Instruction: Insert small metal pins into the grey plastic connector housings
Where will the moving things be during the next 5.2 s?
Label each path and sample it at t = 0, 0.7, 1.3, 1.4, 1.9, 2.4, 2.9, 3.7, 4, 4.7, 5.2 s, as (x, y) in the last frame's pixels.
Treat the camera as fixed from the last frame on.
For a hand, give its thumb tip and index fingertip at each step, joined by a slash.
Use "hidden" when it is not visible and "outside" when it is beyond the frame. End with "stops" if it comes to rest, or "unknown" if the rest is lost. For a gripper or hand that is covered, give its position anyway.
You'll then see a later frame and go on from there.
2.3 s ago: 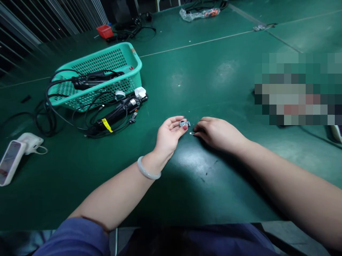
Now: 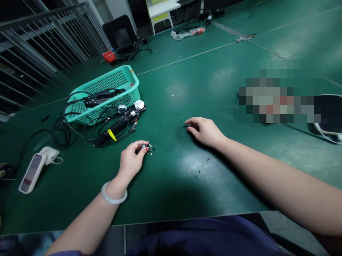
grey plastic connector housing: (144, 146) (175, 121) (172, 128) (175, 130) (180, 129) (181, 132) (173, 127) (176, 128) (179, 129) stops
small metal pin clip: (150, 154) (183, 139) stops
left hand: (148, 147)/(147, 144) (180, 117)/(183, 113) (175, 129)/(176, 122) (176, 129)/(177, 122) (185, 134)/(184, 123) (184, 137)/(185, 125) (174, 127)/(173, 123) (180, 129)/(173, 127) (184, 132)/(175, 129) (184, 134)/(178, 131) (182, 130)/(175, 130)
right hand: (189, 128)/(185, 125) (194, 125)/(188, 126) (182, 133)/(181, 136) (184, 129)/(182, 132) (183, 129)/(183, 128) (182, 132)/(185, 128) (188, 128)/(185, 127) (182, 130)/(184, 127) (184, 129)/(186, 129) stops

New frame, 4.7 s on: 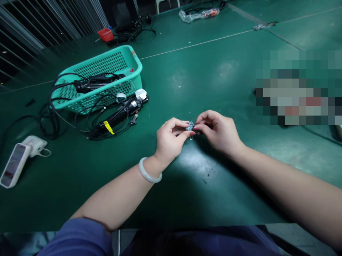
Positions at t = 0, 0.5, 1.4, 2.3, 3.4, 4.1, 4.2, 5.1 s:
grey plastic connector housing: (190, 126) (188, 125) (186, 125) (184, 123) (197, 136) (196, 134) (196, 134) (181, 122)
left hand: (195, 132)/(187, 127) (193, 127)/(184, 126) (187, 125)/(181, 123) (183, 123)/(179, 122) (198, 131)/(196, 131) (197, 130)/(195, 129) (197, 130)/(195, 129) (180, 122)/(180, 118)
right hand: (195, 126)/(197, 125) (196, 123)/(194, 127) (197, 120)/(194, 123) (193, 125)/(190, 125) (197, 130)/(198, 135) (198, 131)/(196, 133) (199, 131)/(196, 133) (193, 131)/(192, 136)

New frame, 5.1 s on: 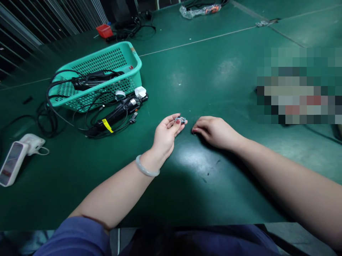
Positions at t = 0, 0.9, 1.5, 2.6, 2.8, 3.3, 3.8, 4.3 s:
grey plastic connector housing: (181, 120) (183, 121) (188, 126) (120, 146) (118, 149) hidden hidden hidden
small metal pin clip: hidden hidden hidden hidden hidden (145, 151) (192, 137) (192, 137)
left hand: (180, 120)/(180, 116) (187, 124)/(182, 117) (194, 130)/(189, 121) (117, 147)/(116, 143) (117, 147)/(114, 146) (140, 150)/(142, 148) (136, 152)/(138, 152) (177, 143)/(176, 138)
right hand: (193, 130)/(192, 134) (200, 123)/(200, 125) (196, 123)/(193, 126) (196, 120)/(193, 124) stops

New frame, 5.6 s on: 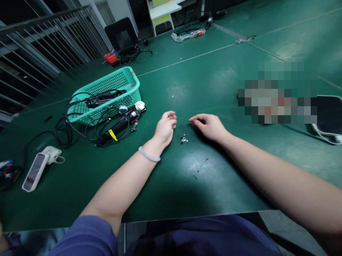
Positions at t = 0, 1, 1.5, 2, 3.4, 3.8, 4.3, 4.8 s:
grey plastic connector housing: hidden (165, 130) (171, 127) (175, 127) (179, 131) (172, 126) stops
left hand: (176, 123)/(176, 114) (165, 126)/(165, 121) (171, 126)/(173, 121) (176, 128)/(177, 123) (183, 132)/(182, 124) (173, 129)/(172, 122) stops
right hand: (194, 121)/(188, 122) (184, 131)/(176, 134) (181, 130)/(182, 130) (182, 128)/(182, 129) (178, 128)/(185, 133) (185, 131)/(183, 133) stops

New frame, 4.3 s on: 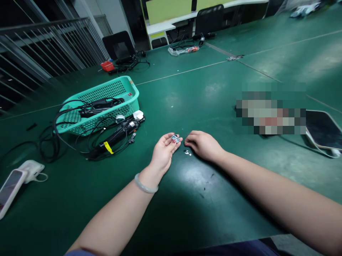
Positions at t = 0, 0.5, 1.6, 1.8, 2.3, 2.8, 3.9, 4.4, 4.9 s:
grey plastic connector housing: (175, 139) (176, 139) (184, 145) (183, 145) (176, 138) (179, 140) (178, 140) (179, 140) (184, 144)
small metal pin: (186, 151) (186, 151) (186, 151) (186, 151) (186, 151) (186, 151) (186, 151) (187, 149) (188, 141)
left hand: (176, 140)/(173, 136) (177, 140)/(175, 136) (184, 146)/(186, 140) (183, 145)/(185, 139) (176, 140)/(174, 134) (183, 143)/(177, 137) (181, 143)/(177, 137) (182, 143)/(177, 137) (189, 148)/(183, 140)

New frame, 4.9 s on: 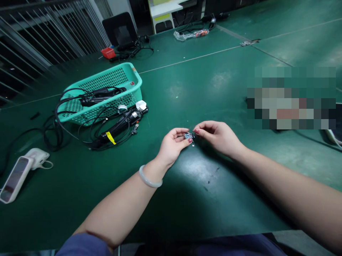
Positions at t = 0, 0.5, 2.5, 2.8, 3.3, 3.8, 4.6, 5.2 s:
small metal pin clip: (193, 145) (193, 145) (194, 137) (194, 138) (193, 138) (193, 139) (194, 134) (192, 134)
left hand: (194, 140)/(188, 132) (194, 140)/(187, 134) (187, 135)/(182, 129) (188, 135)/(182, 129) (187, 136)/(182, 130) (187, 135)/(181, 129) (192, 140)/(185, 132) (192, 140)/(185, 132)
right hand: (194, 131)/(194, 134) (190, 134)/(186, 137) (200, 137)/(196, 141) (195, 137)/(195, 140) (194, 141)/(187, 144) (198, 137)/(196, 140) (199, 130)/(196, 134) (197, 130)/(192, 132)

